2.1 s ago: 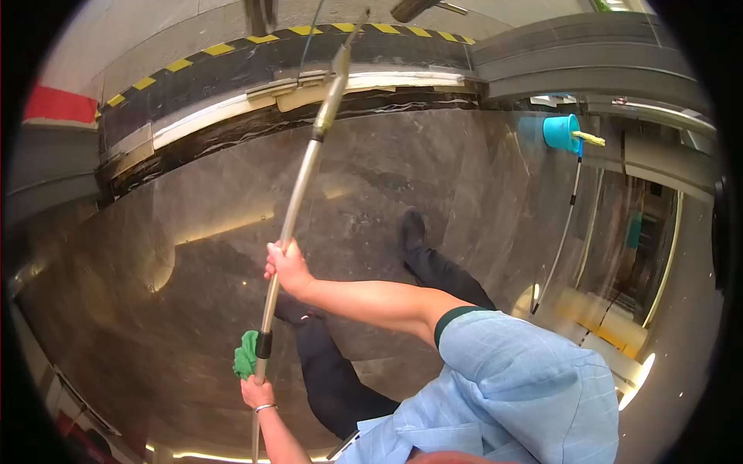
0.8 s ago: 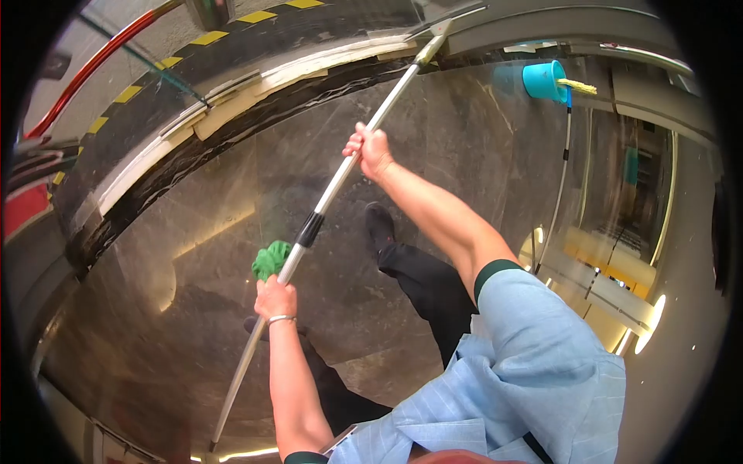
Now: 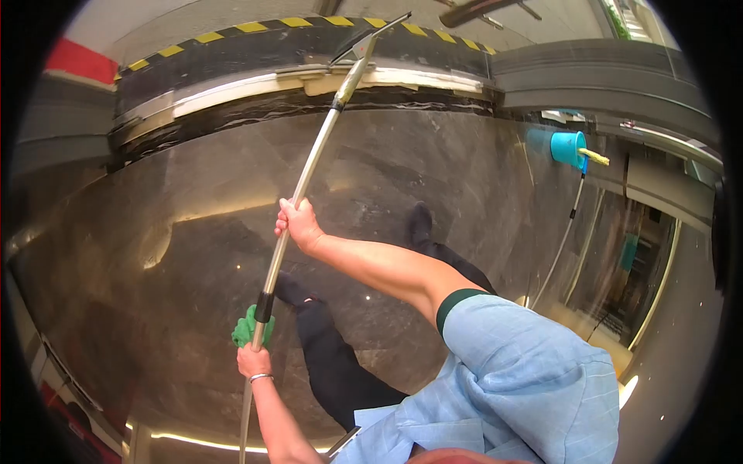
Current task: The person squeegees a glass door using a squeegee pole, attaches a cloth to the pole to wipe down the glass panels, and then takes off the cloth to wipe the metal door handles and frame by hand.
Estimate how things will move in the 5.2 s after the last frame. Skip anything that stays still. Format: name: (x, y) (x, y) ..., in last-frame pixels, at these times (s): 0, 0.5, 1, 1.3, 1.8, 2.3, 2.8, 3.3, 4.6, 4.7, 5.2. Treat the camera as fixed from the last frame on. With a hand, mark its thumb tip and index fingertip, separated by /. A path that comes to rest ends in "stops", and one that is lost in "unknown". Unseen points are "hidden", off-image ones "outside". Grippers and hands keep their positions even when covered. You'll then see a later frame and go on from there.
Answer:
long-handled squeegee pole: (282, 244) (236, 344) (151, 338) (111, 313) (82, 304) (71, 339) (63, 310) (125, 324) (131, 231) (121, 246) (101, 270)
green cloth: (248, 329) (216, 409) (159, 393) (101, 351) (92, 340) (96, 382) (111, 394) (105, 357) (114, 266) (110, 277) (117, 346)
left hand: (257, 346)/(255, 348) (230, 430)/(227, 430) (164, 414)/(161, 414) (115, 380)/(111, 381) (91, 358)/(91, 357) (101, 398)/(102, 398) (110, 406)/(115, 412) (112, 378)/(111, 376) (113, 282)/(113, 287) (109, 297)/(110, 301) (118, 362)/(117, 363)
right hand: (282, 199)/(288, 207) (222, 305)/(228, 315) (119, 295)/(130, 306) (98, 246)/(100, 264) (65, 246)/(67, 259) (43, 316)/(49, 318) (46, 331)/(52, 332) (121, 285)/(121, 295) (132, 184)/(131, 195) (115, 203)/(116, 213) (74, 283)/(79, 285)

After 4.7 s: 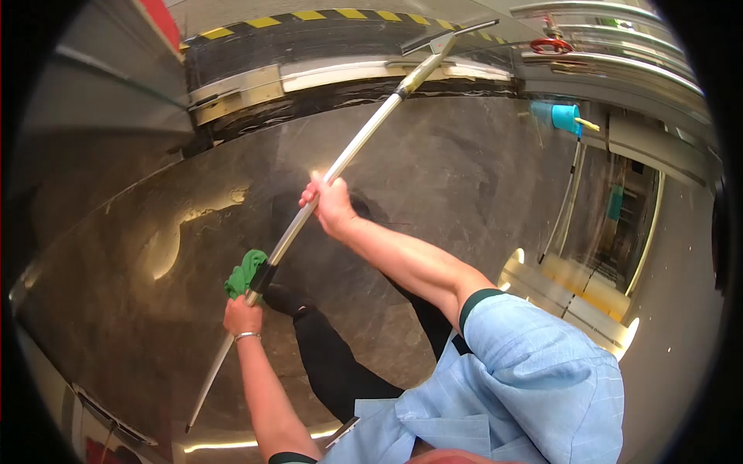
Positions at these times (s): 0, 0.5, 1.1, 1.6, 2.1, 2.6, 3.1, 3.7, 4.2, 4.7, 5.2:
long-handled squeegee pole: (296, 225) (221, 270) (254, 283) (330, 206) (304, 195) (253, 245) (202, 276) (314, 337) (470, 404) (570, 363) (602, 301)
green cloth: (245, 274) (234, 360) (256, 375) (266, 236) (252, 243) (225, 296) (227, 365) (275, 406) outside (537, 402) (609, 437)
left hand: (250, 298)/(247, 302) (241, 378)/(238, 379) (263, 389)/(262, 394) (270, 270)/(267, 268) (256, 266)/(252, 268) (229, 320)/(228, 320) (235, 382)/(233, 385) (312, 430)/(291, 423) outside (476, 450)/(470, 450) (465, 446)/(455, 433)
right hand: (313, 172)/(315, 183) (199, 296)/(208, 296) (236, 307)/(242, 305) (363, 156)/(362, 166) (327, 145)/(329, 154) (253, 200)/(258, 206) (185, 296)/(193, 294) (288, 378)/(297, 387) outside (550, 405)/(559, 372) (625, 442)/(630, 436)

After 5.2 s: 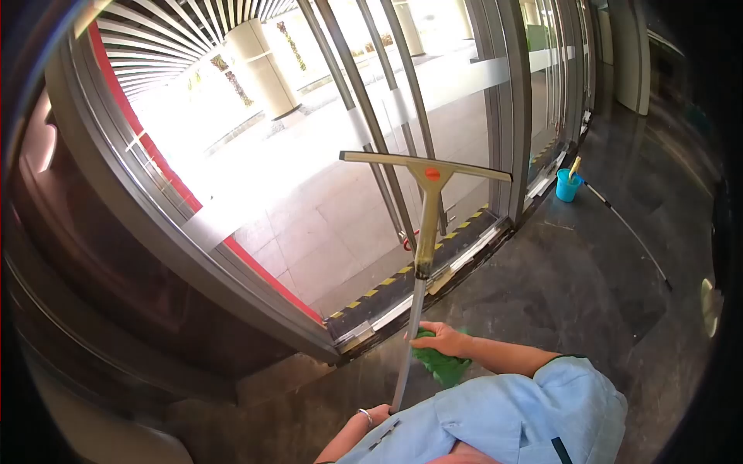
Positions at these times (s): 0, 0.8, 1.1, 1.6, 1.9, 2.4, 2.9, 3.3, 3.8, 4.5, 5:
long-handled squeegee pole: (416, 313) (441, 283) (480, 272) (492, 250) (486, 251) (467, 248) (456, 236) (455, 234) (491, 246) (475, 250) (484, 261)
green cloth: (441, 360) (534, 303) (586, 185) (501, 154) (518, 217) (495, 245) (502, 268) (540, 231) (533, 269) (553, 228) (585, 207)
left hand: (400, 421)/(399, 416) (447, 270)/(441, 256) (484, 245)/(481, 245) (500, 249)/(495, 256) (494, 249)/(491, 257) (486, 244)/(478, 245) (475, 239)/(467, 239) (472, 231)/(464, 227) (507, 250)/(502, 245) (491, 241)/(486, 238) (485, 230)/(496, 245)
right hand: (413, 343)/(406, 337) (554, 265)/(539, 276) (599, 156)/(581, 149) (491, 164)/(481, 156) (478, 161)/(473, 162) (500, 256)/(493, 243) (535, 304)/(529, 299) (566, 219)/(560, 222) (550, 257)/(545, 255) (580, 196)/(573, 197) (583, 170)/(575, 171)

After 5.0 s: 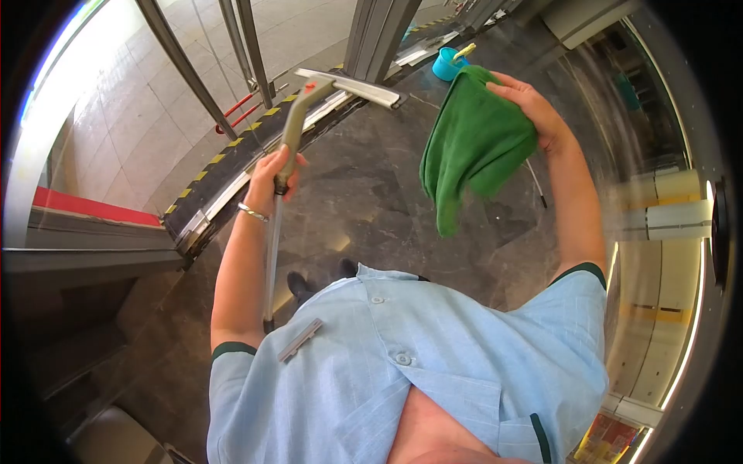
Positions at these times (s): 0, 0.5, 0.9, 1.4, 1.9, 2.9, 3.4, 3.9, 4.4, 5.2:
long-handled squeegee pole: (279, 195) (326, 228) (334, 224) (355, 148) (386, 42) outside outside outside outside outside
green cloth: (474, 139) (447, 93) (400, 165) (416, 50) outside hidden hidden hidden hidden hidden
left hand: (282, 146)/(303, 164) (334, 193)/(350, 219) (349, 181)/(352, 201) (389, 97)/(378, 117) (371, 82)/(353, 36) (396, 11)/(379, 23) (403, 10)/(393, 20) outside (334, 89)/(320, 96) (326, 105)/(317, 110)
right hand: (492, 86)/(476, 78) (478, 46)/(456, 35) (489, 187)/(456, 162) (431, 227)/(421, 210) (371, 63)/(358, 66) outside unknown

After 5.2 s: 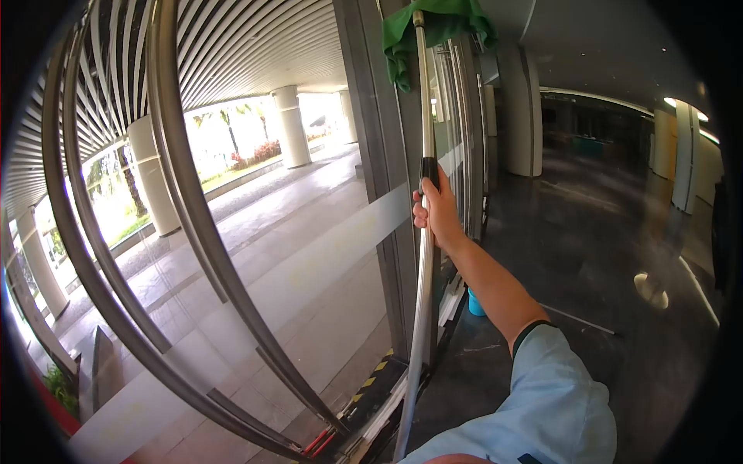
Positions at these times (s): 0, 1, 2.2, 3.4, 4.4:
long-handled squeegee pole: (427, 226) (429, 269) (432, 387) (412, 318) (334, 368)
green cloth: (432, 26) (455, 126) (435, 280) (420, 100) (312, 56)
left hand: (415, 448)/(407, 454) (423, 403)/(415, 417) outside outside outside
right hand: (422, 184)/(430, 165) (416, 307)/(417, 308) (414, 410)/(418, 410) (422, 402)/(432, 411) (380, 420)/(376, 434)

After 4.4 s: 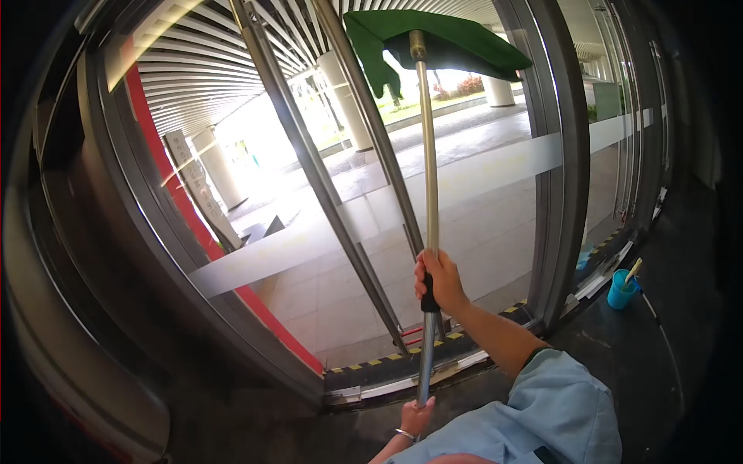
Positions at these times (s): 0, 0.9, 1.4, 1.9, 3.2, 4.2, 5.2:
long-handled squeegee pole: (432, 232) (434, 176) (426, 215) (321, 243) (329, 232) (308, 218) (342, 232)
green cloth: (430, 41) (415, 8) (405, 18) (184, 71) (319, 61) (320, 45) (305, 45)
left hand: (433, 401)/(427, 413) (466, 324)/(464, 337) (440, 389)/(436, 400) (419, 398)/(422, 409) (363, 388)/(363, 399) (362, 345)/(364, 359) (412, 361)/(410, 372)
right hand: (427, 253)/(423, 265) (436, 176)/(437, 187) (425, 261)/(425, 273) (342, 292)/(342, 307) (324, 267)/(326, 277) (293, 206)/(301, 215) (335, 242)/(345, 245)

